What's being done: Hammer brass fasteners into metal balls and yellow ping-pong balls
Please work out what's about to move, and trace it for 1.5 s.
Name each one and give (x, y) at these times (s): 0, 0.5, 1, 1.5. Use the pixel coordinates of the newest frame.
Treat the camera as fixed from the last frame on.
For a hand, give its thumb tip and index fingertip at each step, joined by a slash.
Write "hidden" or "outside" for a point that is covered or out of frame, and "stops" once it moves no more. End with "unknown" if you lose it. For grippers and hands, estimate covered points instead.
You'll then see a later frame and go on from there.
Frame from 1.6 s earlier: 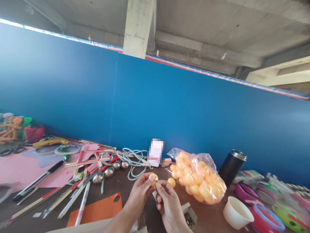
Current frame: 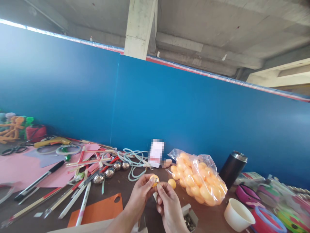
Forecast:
right hand: (159, 184)/(158, 189) (159, 184)/(158, 189) (159, 183)/(160, 189) (164, 179)/(162, 185)

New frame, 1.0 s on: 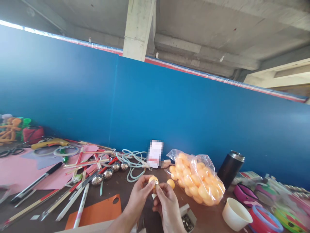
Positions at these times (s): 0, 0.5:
right hand: (157, 184)/(158, 189) (162, 179)/(161, 186)

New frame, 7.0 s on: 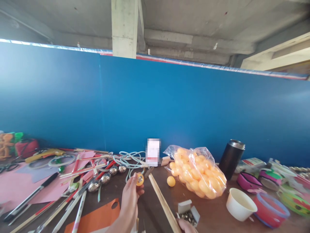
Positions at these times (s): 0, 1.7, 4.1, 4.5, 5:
left hand: (137, 175)/(139, 174) (140, 175)/(142, 177) stops

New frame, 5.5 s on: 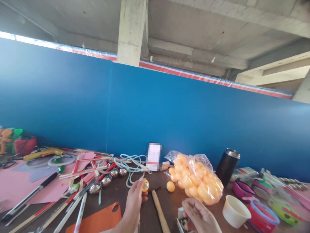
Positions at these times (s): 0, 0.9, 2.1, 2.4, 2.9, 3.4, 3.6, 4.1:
yellow ping-pong ball with metal studs: (144, 185) (155, 185) (156, 186) (155, 186) (154, 185) (153, 184) stops
brass fastener: hidden (157, 187) (159, 187) (159, 187) (158, 188) (157, 186) (154, 183) (153, 181)
left hand: (144, 178)/(145, 181) (153, 183)/(154, 181) (155, 185)/(156, 180) (155, 186)/(156, 180) unknown

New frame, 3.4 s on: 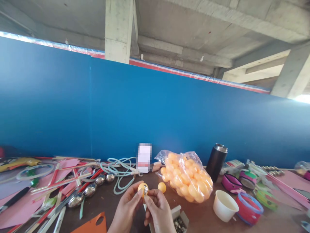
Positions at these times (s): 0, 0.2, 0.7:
brass fastener: (146, 190) (143, 187) (141, 186)
right hand: (147, 194)/(148, 195) (144, 197)/(145, 198) (142, 202)/(142, 205)

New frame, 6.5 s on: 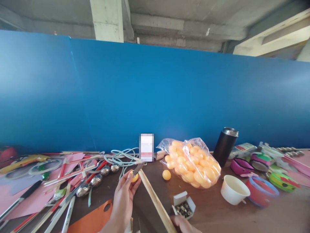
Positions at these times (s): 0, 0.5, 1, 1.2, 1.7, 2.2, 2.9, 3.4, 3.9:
brass fastener: hidden hidden hidden hidden hidden hidden hidden (179, 193) (146, 182)
left hand: (131, 175)/(132, 172) (127, 175)/(128, 173) (130, 174)/(129, 173) (131, 174)/(130, 173) (132, 174)/(132, 174) (133, 174)/(133, 173) (133, 175)/(133, 173) (138, 175)/(138, 172) (138, 175)/(140, 172)

